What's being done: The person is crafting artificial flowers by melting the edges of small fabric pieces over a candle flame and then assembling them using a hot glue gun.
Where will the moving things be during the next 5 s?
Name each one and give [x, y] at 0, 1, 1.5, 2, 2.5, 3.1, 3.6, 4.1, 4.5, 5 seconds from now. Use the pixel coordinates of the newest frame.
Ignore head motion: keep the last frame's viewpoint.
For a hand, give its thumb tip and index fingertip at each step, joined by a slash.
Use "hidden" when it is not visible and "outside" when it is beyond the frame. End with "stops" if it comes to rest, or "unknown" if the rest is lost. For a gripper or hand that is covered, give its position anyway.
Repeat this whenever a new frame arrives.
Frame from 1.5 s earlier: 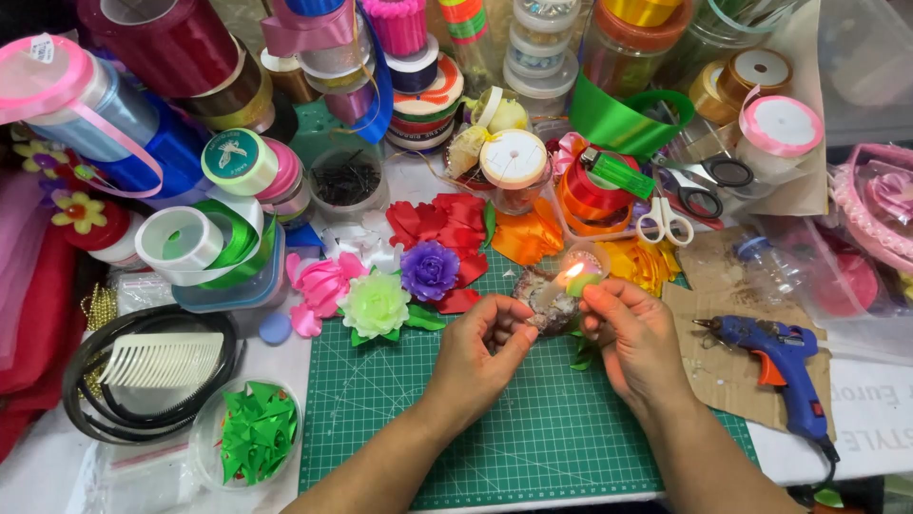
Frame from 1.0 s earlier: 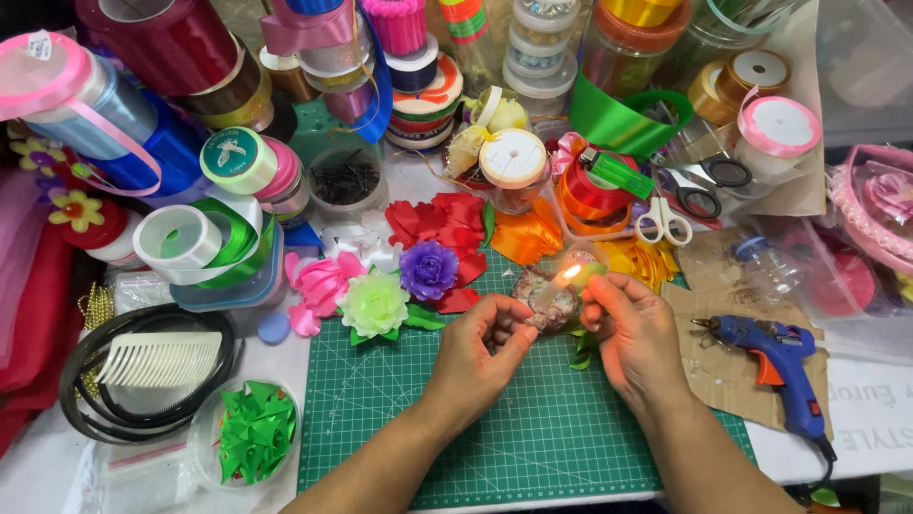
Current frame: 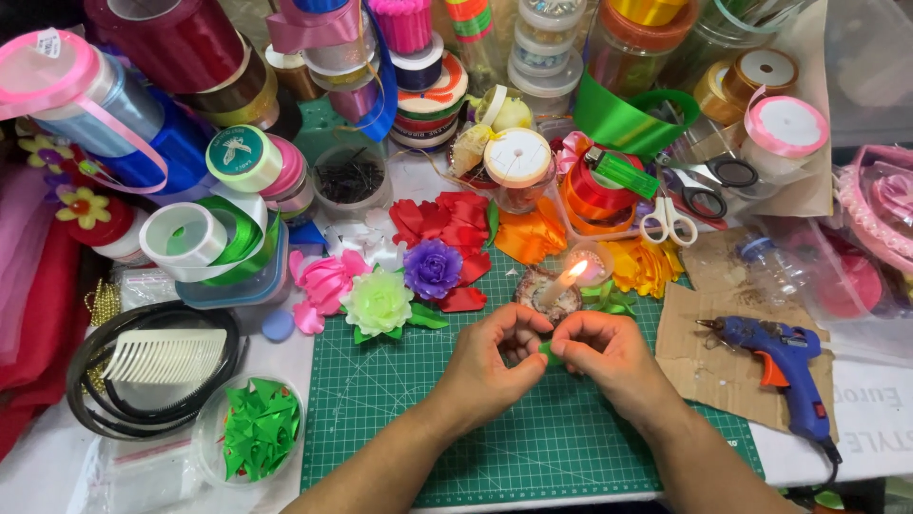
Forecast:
light green ribbon leaf: [549, 353] [546, 327] [598, 287] [596, 265] [594, 265] [586, 282] [572, 293] [565, 296] [575, 289] [571, 300]
left hand: [543, 357]/[551, 335] [539, 337]/[536, 314] [536, 330]/[533, 311] [537, 330]/[536, 314] [538, 332]/[538, 315] stops
right hand: [551, 345]/[554, 354] [548, 338]/[550, 344] [599, 294]/[604, 301] [593, 275]/[593, 281] [589, 276]/[588, 281] [586, 291]/[591, 299] [575, 301]/[575, 307] [568, 304]/[565, 310] [577, 297]/[577, 302] [576, 308]/[575, 311]

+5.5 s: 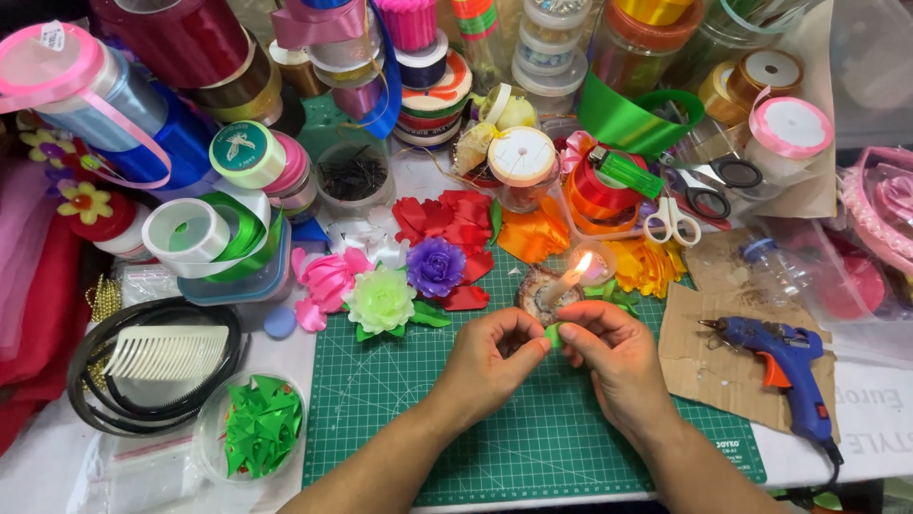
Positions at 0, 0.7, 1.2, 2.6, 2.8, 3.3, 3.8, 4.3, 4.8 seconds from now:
left hand: [549, 341]/[544, 349] [538, 327]/[537, 329] [552, 339]/[544, 320] [555, 339]/[552, 332] [555, 337]/[551, 334] [545, 328]/[544, 332] [543, 326]/[543, 330] [542, 331]/[539, 329] [541, 329]/[533, 305]
right hand: [563, 329]/[561, 313] [546, 345]/[545, 319] [555, 339]/[553, 320] [555, 338]/[547, 339] [553, 339]/[547, 339] [558, 335]/[556, 336] [558, 332]/[551, 339] [555, 337]/[553, 347] [549, 343]/[552, 344]

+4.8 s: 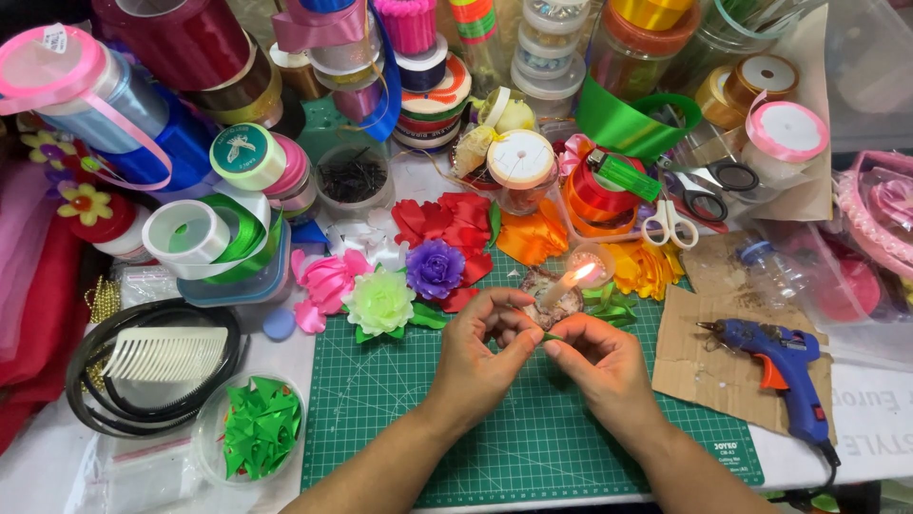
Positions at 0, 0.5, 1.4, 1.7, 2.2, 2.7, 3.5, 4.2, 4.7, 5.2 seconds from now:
light green ribbon leaf: [551, 337] [555, 331] [548, 336] [586, 301] [590, 276] [591, 272] [574, 290] [549, 317] [551, 318] [548, 336]
left hand: [539, 331]/[532, 307] [547, 342]/[542, 307] [543, 333]/[533, 297] [518, 310]/[504, 277] [514, 314]/[506, 281] [515, 315]/[511, 287] [516, 314]/[513, 289] [547, 336]/[545, 314] [544, 328]/[550, 314] [554, 343]/[552, 335]
right hand: [548, 345]/[551, 346] [560, 335]/[559, 338] [549, 341]/[547, 346] [592, 306]/[587, 313] [598, 277]/[598, 289] [596, 275]/[590, 282] [581, 288]/[577, 299] [554, 320]/[554, 323] [561, 318]/[548, 316] [558, 329]/[554, 323]

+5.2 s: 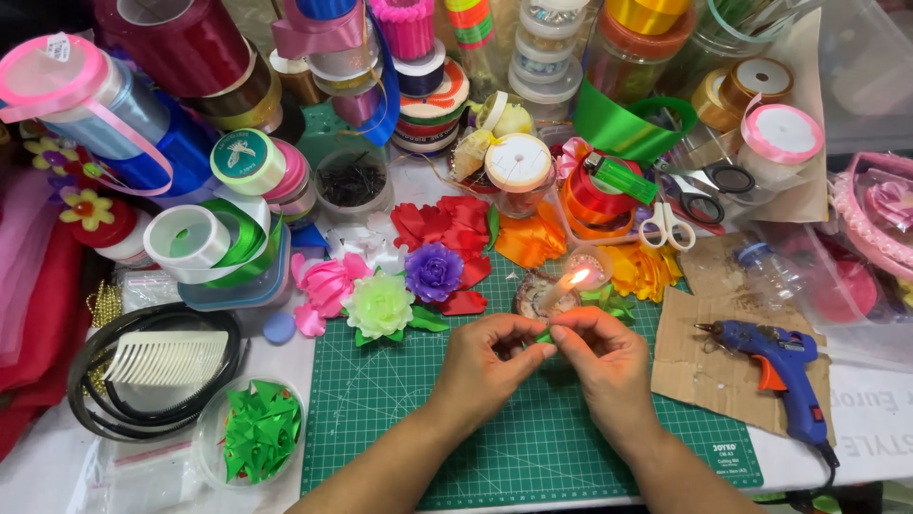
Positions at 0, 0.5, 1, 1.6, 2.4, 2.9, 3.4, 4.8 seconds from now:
light green ribbon leaf: [546, 337] [562, 344] [610, 317] hidden hidden hidden hidden hidden
dark green ribbon leaf: [494, 227] [494, 227] [497, 226] [498, 261] [499, 321] [538, 358] [553, 369] [541, 369]
black-handled scissors: [705, 188] [705, 188] [705, 188] [706, 187] [836, 374] [623, 465] [612, 466] [601, 457]
left hand: [551, 344]/[550, 336] [534, 319]/[533, 323] [504, 243]/[494, 224] [482, 219]/[490, 202] [490, 334]/[474, 297] [525, 374]/[508, 333] [542, 385]/[520, 339] [533, 386]/[516, 341]
right hand: [555, 330]/[552, 324] [576, 335]/[569, 338] [620, 320]/[627, 326] [711, 205]/[729, 176] [865, 426]/[879, 399] outside/[630, 493] [616, 494]/[614, 492] [605, 485]/[610, 491]

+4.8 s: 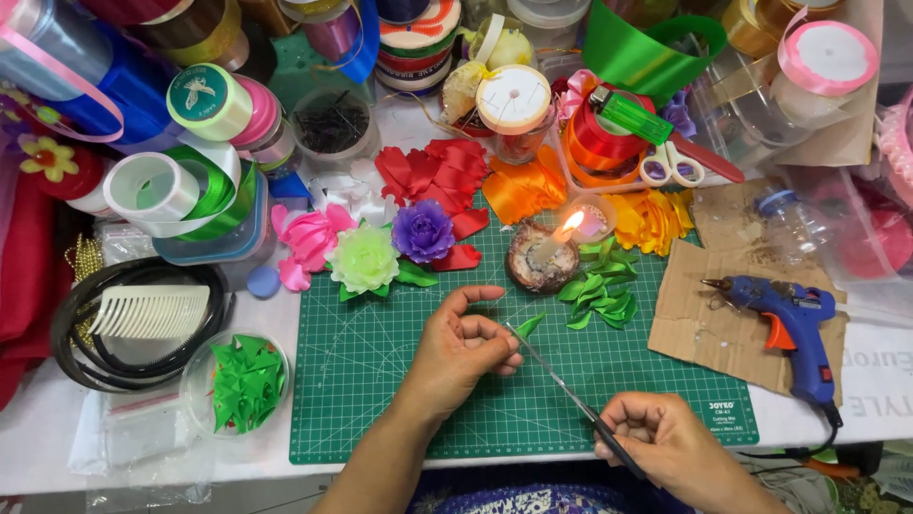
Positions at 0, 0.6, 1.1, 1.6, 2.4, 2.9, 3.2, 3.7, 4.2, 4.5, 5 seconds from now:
dark green ribbon leaf: [528, 326] [523, 328] [536, 306] [543, 306] [611, 418] [595, 404] [572, 375] [576, 368] [580, 382] [573, 379] [562, 380]
black-handled scissors: [588, 413] [586, 415] [589, 417] [639, 408] [638, 365] [645, 366] [624, 422] [606, 429] [606, 426] [605, 429] [606, 437]
left hand: [519, 342]/[504, 296] [516, 344]/[501, 298] [507, 337]/[497, 302] [547, 328]/[528, 313] [608, 409]/[608, 414] [594, 395]/[574, 350] [573, 369]/[545, 320] [576, 359]/[543, 308] [580, 371]/[549, 315] [576, 370]/[547, 313] [564, 372]/[547, 311]
right hand: [592, 439]/[596, 444] [599, 430]/[599, 449] [601, 432]/[603, 449] [636, 428]/[647, 437] [608, 413]/[617, 402] [605, 407]/[617, 398] [626, 469]/[615, 460] [613, 484]/[601, 466] [609, 480]/[604, 467] [604, 476]/[606, 465] [606, 484]/[614, 469]

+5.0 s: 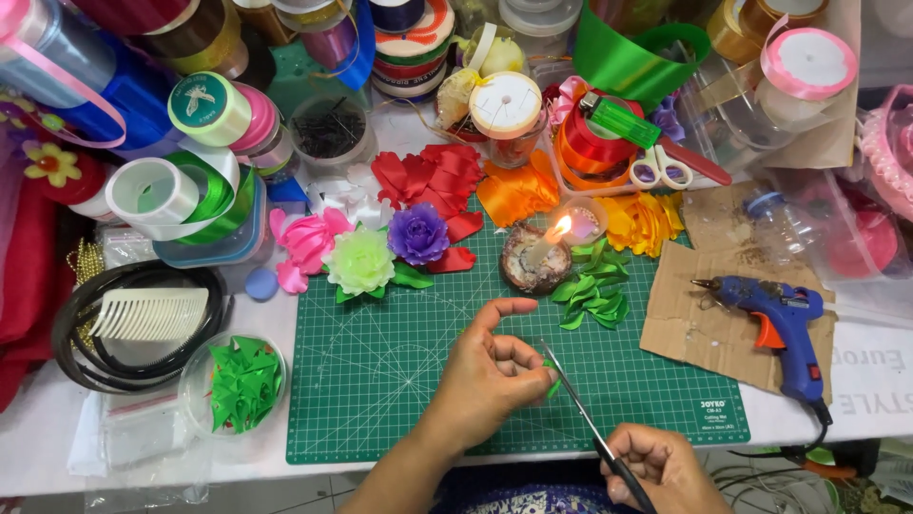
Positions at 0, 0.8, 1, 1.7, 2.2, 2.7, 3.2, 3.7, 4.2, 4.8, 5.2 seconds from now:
dark green ribbon leaf: [552, 380] [547, 373] [548, 372] [548, 370] [540, 362] [540, 360] [538, 356] [526, 352] [524, 351] [534, 340] [567, 357]
black-handled scissors: [598, 437] [600, 439] [599, 438] [599, 437] [597, 439] [597, 439] [596, 434] [597, 437] [599, 441] [558, 388] [521, 376]
left hand: [554, 372]/[538, 312] [548, 362]/[527, 311] [549, 361]/[526, 312] [551, 365]/[533, 313] [540, 374]/[535, 311] [541, 369]/[530, 308] [542, 357]/[518, 307] [537, 353]/[512, 301] [532, 351]/[508, 301] [530, 347]/[529, 340] [559, 374]/[568, 370]
right hand: [599, 484]/[607, 469] [598, 476]/[611, 468] [597, 475]/[610, 466] [603, 474]/[606, 468] [600, 480]/[608, 471] [598, 473]/[610, 469] [595, 468]/[610, 465] [596, 469]/[612, 467] [598, 462]/[612, 464] [583, 414]/[586, 397] [577, 371]/[562, 359]

